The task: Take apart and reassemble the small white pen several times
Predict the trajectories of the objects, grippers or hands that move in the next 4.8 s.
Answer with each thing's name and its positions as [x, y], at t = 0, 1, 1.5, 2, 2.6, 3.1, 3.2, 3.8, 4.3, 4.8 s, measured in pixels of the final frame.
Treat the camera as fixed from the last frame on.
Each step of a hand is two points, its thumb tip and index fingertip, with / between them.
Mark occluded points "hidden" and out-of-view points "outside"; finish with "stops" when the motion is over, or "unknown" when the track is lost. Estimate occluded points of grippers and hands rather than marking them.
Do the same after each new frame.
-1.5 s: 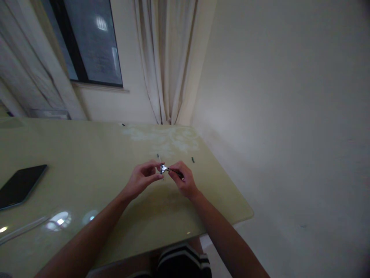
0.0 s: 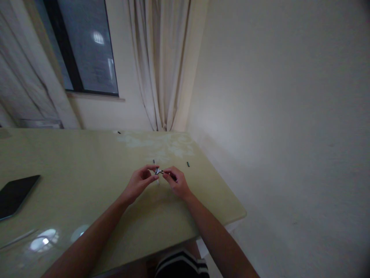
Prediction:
black and silver razor handle: [168, 174] [170, 176] [179, 170] [200, 158] [198, 162] [194, 162] [195, 163] [195, 167] stops
thin white toothbrush: [156, 168] [156, 168] [156, 168] [156, 168] [156, 168] [158, 166] [170, 159] [201, 156] [175, 164] [161, 163]
green razor cartridge: [188, 164] [188, 164] [188, 164] [188, 164] [188, 164] [188, 164] [188, 164] [186, 164] [160, 173] [158, 174]
dark razor cartridge: [157, 171] [159, 174] [171, 162] [193, 155] [194, 158] stops
left hand: [160, 175]/[159, 169] [162, 177]/[161, 169] [162, 182]/[164, 173] [163, 183]/[158, 180] [161, 180]/[153, 185] [157, 174]/[154, 184] [166, 171]/[162, 180] [190, 168]/[186, 162] [164, 176]/[158, 171] [160, 173]/[156, 173]
right hand: [164, 174]/[163, 174] [164, 176]/[163, 176] [176, 165]/[171, 167] [197, 156]/[198, 157] [197, 162]/[195, 160] [193, 157]/[191, 159] [186, 156]/[182, 162] [200, 154]/[195, 162] [168, 168]/[169, 173] [159, 169]/[160, 172]

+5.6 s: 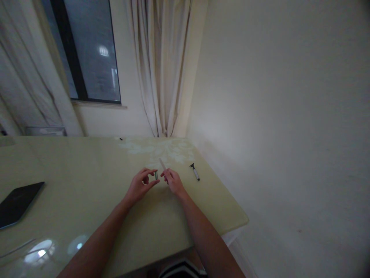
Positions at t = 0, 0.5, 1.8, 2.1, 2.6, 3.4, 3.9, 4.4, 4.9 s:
thin white toothbrush: [166, 170] [162, 174] [162, 175] [162, 177] [163, 175] [163, 176] [164, 174] stops
right hand: [163, 170]/[161, 177] [162, 172]/[162, 184] [164, 172]/[165, 181] [163, 172]/[165, 181] [163, 171]/[166, 181] [163, 172]/[168, 181] stops

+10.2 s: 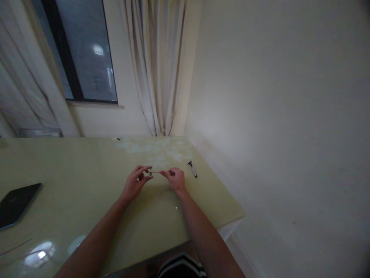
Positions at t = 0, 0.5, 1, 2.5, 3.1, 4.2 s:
thin white toothbrush: [162, 172] [189, 152] [203, 165] [199, 169] stops
green razor cartridge: [150, 171] [147, 170] hidden [186, 172] stops
right hand: [160, 170]/[168, 178] [191, 156]/[186, 156] [203, 169]/[202, 168] [199, 173]/[198, 170] [199, 172]/[198, 170] [202, 170]/[201, 173]

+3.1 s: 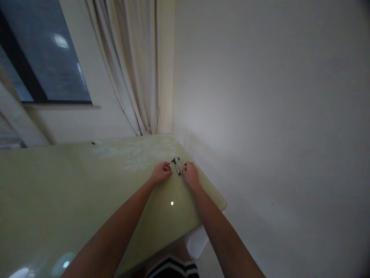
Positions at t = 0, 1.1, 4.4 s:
left hand: [171, 172]/[170, 165] [166, 177]/[155, 185] [166, 212]/[168, 218]
right hand: [185, 168]/[184, 166] [188, 165]/[187, 169] [177, 190]/[174, 192]

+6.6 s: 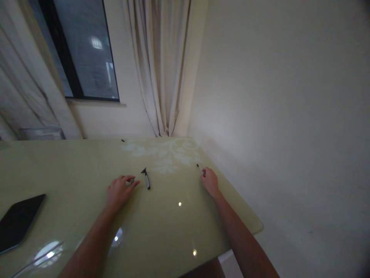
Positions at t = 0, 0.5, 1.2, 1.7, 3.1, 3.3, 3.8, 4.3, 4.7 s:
black and silver razor handle: [147, 180] [141, 183] [138, 183] [138, 183] [173, 189] [173, 189] [173, 190] [177, 182] [203, 166]
thin white toothbrush: [203, 173] [155, 180] [165, 182] stops
dark razor cartridge: [143, 171] [140, 173] [137, 172] [137, 172] [161, 184] [161, 184] [161, 186] [158, 179] [189, 173]
left hand: [138, 180]/[135, 180] [143, 187]/[140, 193] [134, 182]/[130, 191] [130, 180]/[126, 184] [165, 187]/[163, 176] [165, 187]/[163, 179] [166, 191]/[166, 181] [164, 183]/[162, 174] [190, 178]/[190, 174]
right hand: [202, 175]/[198, 173] [153, 184]/[151, 180] [155, 194]/[157, 183] [147, 201]/[144, 195] [169, 182]/[165, 193] [169, 184]/[168, 194] [169, 186]/[173, 195] [175, 176]/[177, 186] [207, 159]/[204, 167]

